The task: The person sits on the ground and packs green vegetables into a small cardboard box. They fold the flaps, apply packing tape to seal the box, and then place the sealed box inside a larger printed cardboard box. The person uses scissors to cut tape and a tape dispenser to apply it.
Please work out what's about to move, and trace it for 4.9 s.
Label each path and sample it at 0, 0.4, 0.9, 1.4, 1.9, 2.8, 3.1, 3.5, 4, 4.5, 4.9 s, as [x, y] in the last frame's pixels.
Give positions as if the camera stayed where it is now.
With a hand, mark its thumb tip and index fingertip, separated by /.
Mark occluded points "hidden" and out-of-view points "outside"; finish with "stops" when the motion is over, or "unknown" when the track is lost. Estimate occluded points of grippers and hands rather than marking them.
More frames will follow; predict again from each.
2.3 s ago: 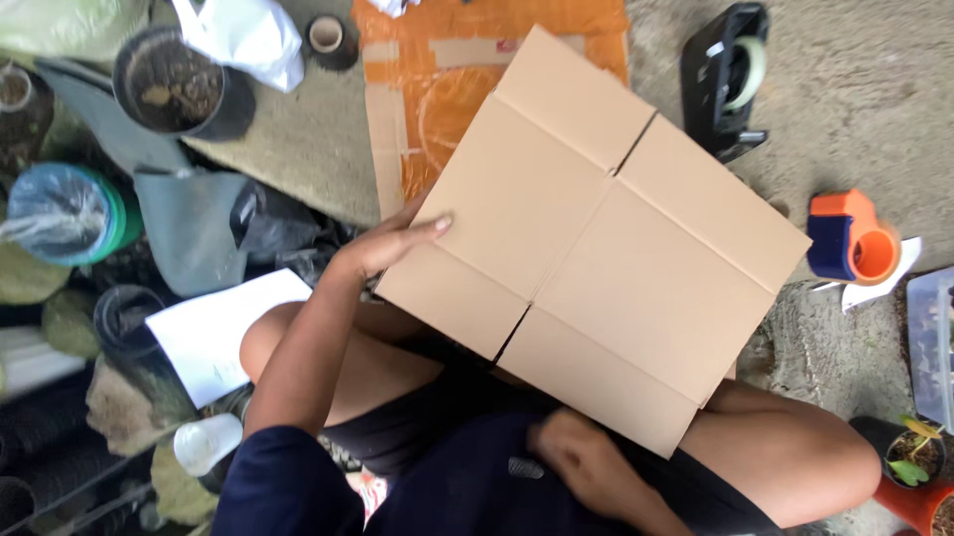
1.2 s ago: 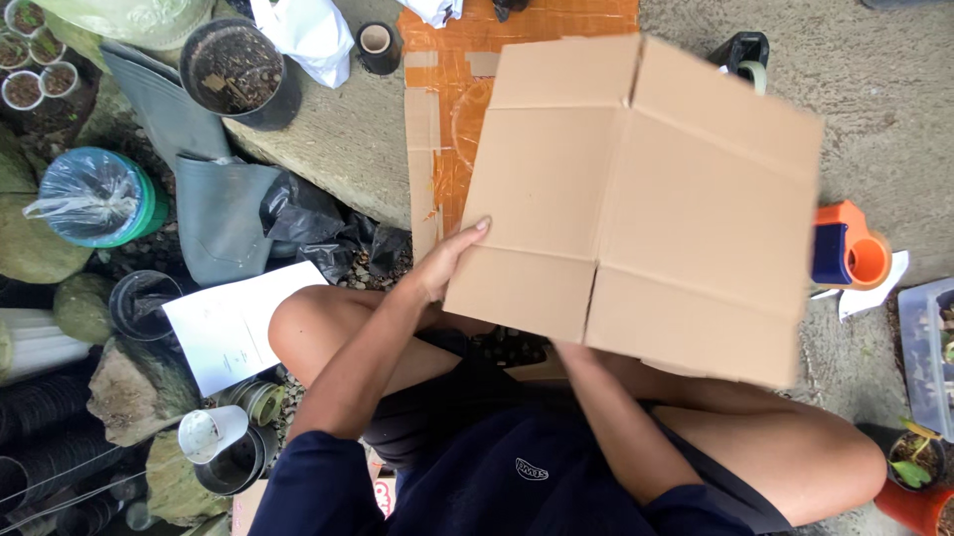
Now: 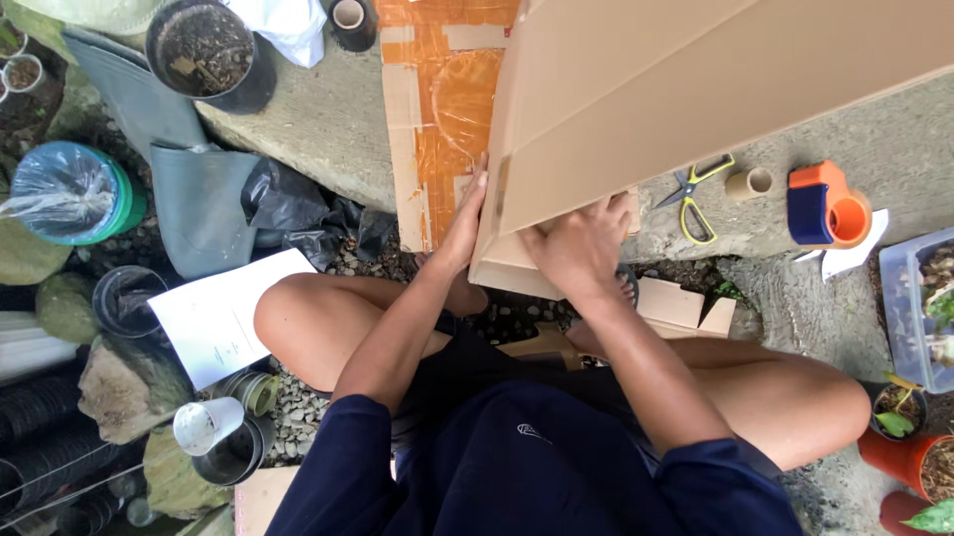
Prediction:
cardboard box with fruit-printed flap: [611, 127] [610, 136] [536, 135] [446, 134] [488, 173] [474, 164] [490, 180] [477, 176] [477, 167] [456, 181] [483, 185]
left hand: [481, 177]/[486, 156] [461, 166]/[493, 150] [464, 162]/[514, 163] unknown
right hand: [518, 218]/[554, 184] [557, 213]/[574, 185] [553, 204]/[611, 133] [563, 187]/[617, 120] [553, 220]/[607, 143] [558, 241]/[586, 172] [588, 199]/[587, 157] [630, 137]/[613, 109] [649, 146]/[622, 113] [611, 209]/[618, 170] [601, 223]/[612, 188]

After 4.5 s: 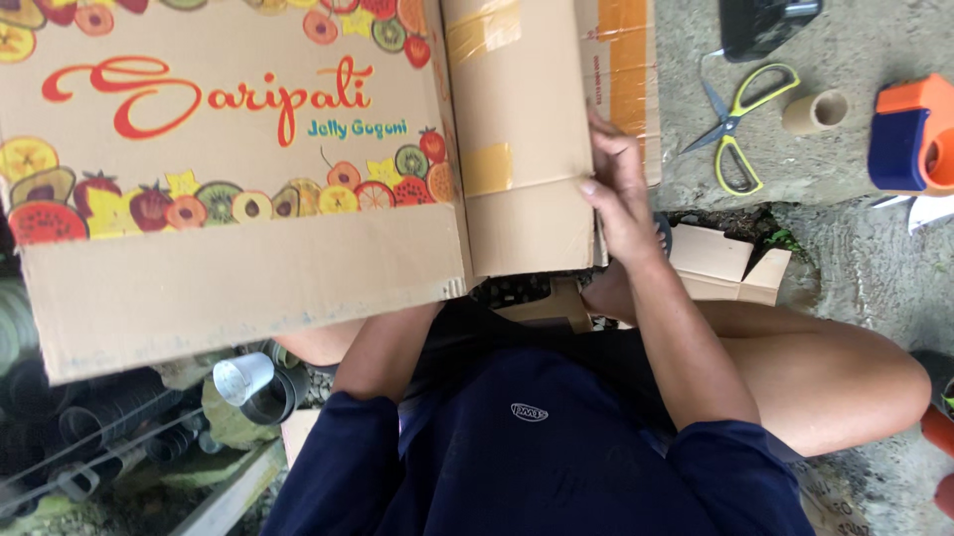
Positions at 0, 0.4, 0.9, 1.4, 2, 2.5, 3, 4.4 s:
cardboard box with fruit-printed flap: [395, 156] [430, 159] [539, 106] [470, 134] [542, 131] [587, 117] [450, 125] [444, 105]
right hand: [580, 183]/[589, 136] [573, 198]/[583, 157] [579, 183]/[584, 144] [573, 193]/[579, 152] [587, 194]/[591, 155] [585, 179]/[577, 147] [492, 220]/[540, 151] [542, 201]/[522, 91]

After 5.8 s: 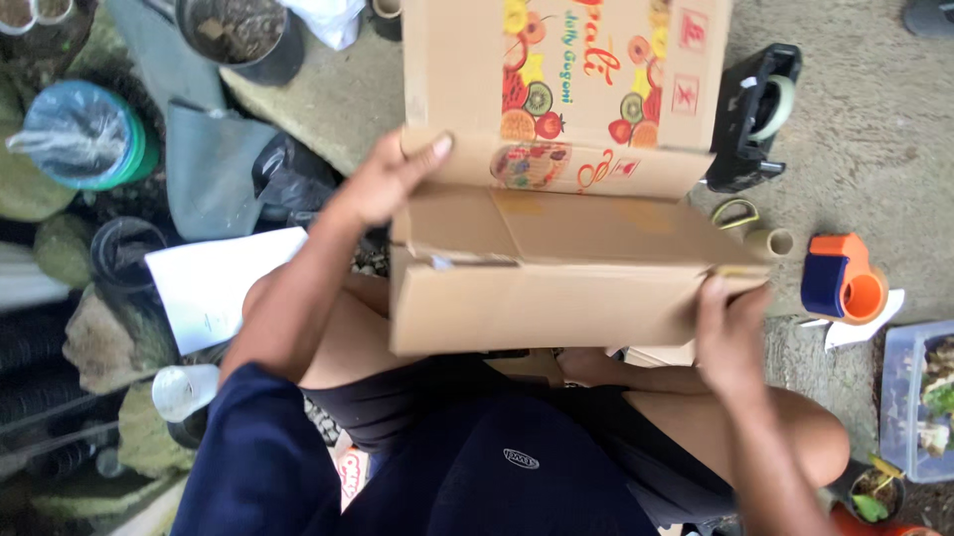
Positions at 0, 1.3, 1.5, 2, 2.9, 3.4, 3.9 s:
cardboard box with fruit-printed flap: [566, 208] [552, 176] [542, 169] [534, 145] [532, 139] [543, 144] [534, 153]
left hand: [443, 150]/[455, 142] [465, 15]/outside [429, 134]/[358, 69] [472, 206]/[434, 178] [446, 159]/[456, 164] [503, 148]/[531, 115] [516, 161]/[516, 146]
right hand: [710, 282]/[736, 268] [573, 315]/[568, 312] [565, 305]/[563, 294] [545, 240]/[556, 217] [512, 193]/[515, 154] [519, 173]/[514, 149] [509, 187]/[505, 158]

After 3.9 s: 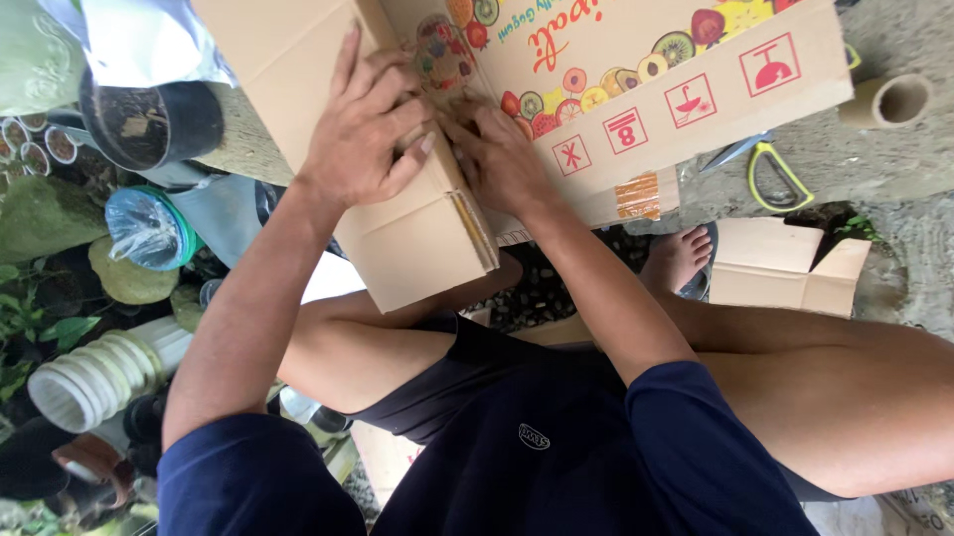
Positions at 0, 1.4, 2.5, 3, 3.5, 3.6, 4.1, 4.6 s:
cardboard box with fruit-printed flap: [462, 112] [486, 142] [449, 108] [432, 115] [421, 129] [428, 126] [447, 137] [436, 138]
left hand: [426, 143]/[422, 123] [331, 122]/[361, 96] [421, 160]/[413, 91] [430, 204]/[408, 127] [435, 195]/[404, 112] [434, 191]/[406, 104] [427, 167]/[403, 81] [425, 163]/[398, 75]
right hand: [460, 154]/[441, 123] [448, 136]/[457, 83] [458, 117]/[441, 88] [426, 92]/[414, 65] [420, 88]/[398, 52] [420, 86]/[397, 50] [526, 242]/[513, 217] [752, 196]/[792, 161]

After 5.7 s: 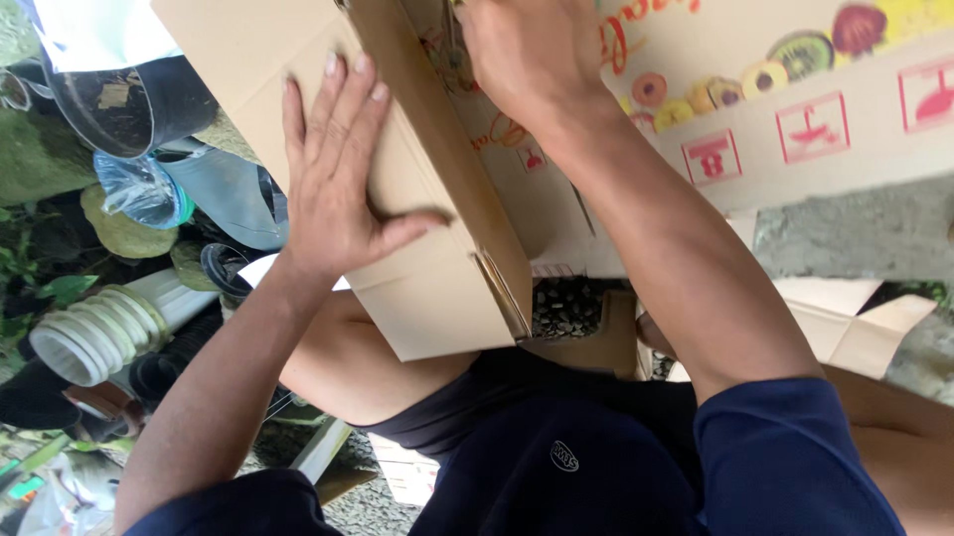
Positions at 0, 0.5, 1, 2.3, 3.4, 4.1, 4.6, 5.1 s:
cardboard box with fruit-printed flap: [447, 149] [435, 141] [440, 163] [462, 180] [466, 173] [457, 137] [474, 111] [473, 106]
yellow-handled scissors: [452, 30] hidden hidden [527, 218] [580, 342] [856, 220] stops
left hand: [451, 225]/[383, 89] [457, 237]/[394, 96] [457, 227]/[391, 89] [421, 178]/[378, 100] [428, 177]/[372, 80] [430, 171]/[349, 51] [400, 117]/[278, 53] [409, 112]/[284, 52]

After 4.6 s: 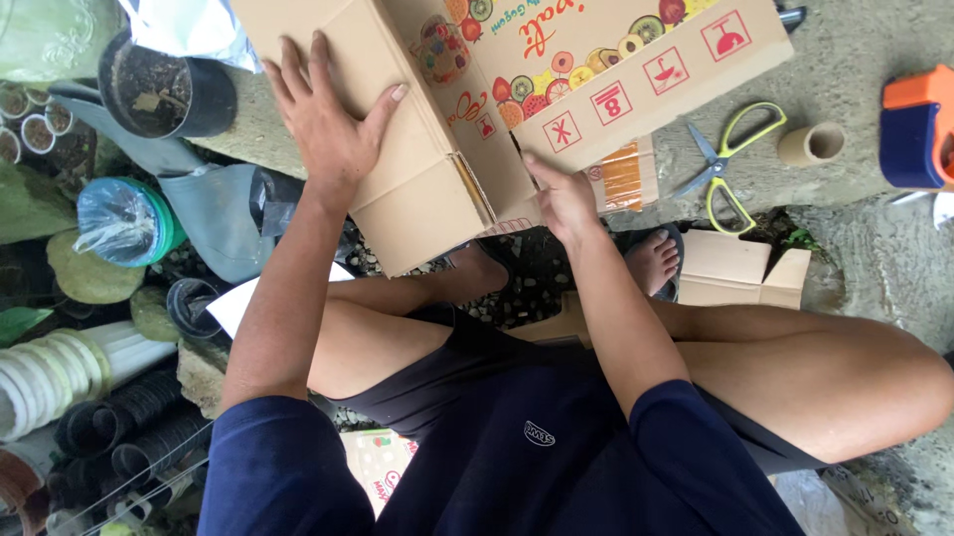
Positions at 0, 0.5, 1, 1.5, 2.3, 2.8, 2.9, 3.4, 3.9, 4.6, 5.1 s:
cardboard box with fruit-printed flap: [455, 104] [454, 102] [432, 63] [442, 51] [423, 75] [441, 98] [444, 95] [431, 113] [435, 113] [432, 112] [421, 114]
left hand: [399, 96]/[311, 35] [408, 92]/[316, 35] [396, 81]/[305, 26] [377, 98]/[251, 68] [341, 102]/[336, 80] [370, 102]/[283, 59] [379, 105]/[291, 56] [405, 102]/[316, 46] [394, 121]/[299, 101] [378, 134]/[317, 109] [367, 127]/[317, 106]
right hand: [530, 160]/[532, 146] [512, 177]/[505, 160] [551, 88]/[472, 51] [540, 28]/[469, 1] [528, 23]/outside [458, 87]/[408, 82] [465, 94]/[420, 90] [692, 146]/[664, 126] [435, 131]/[451, 86] [426, 108]/[442, 80] [401, 108]/[422, 71]

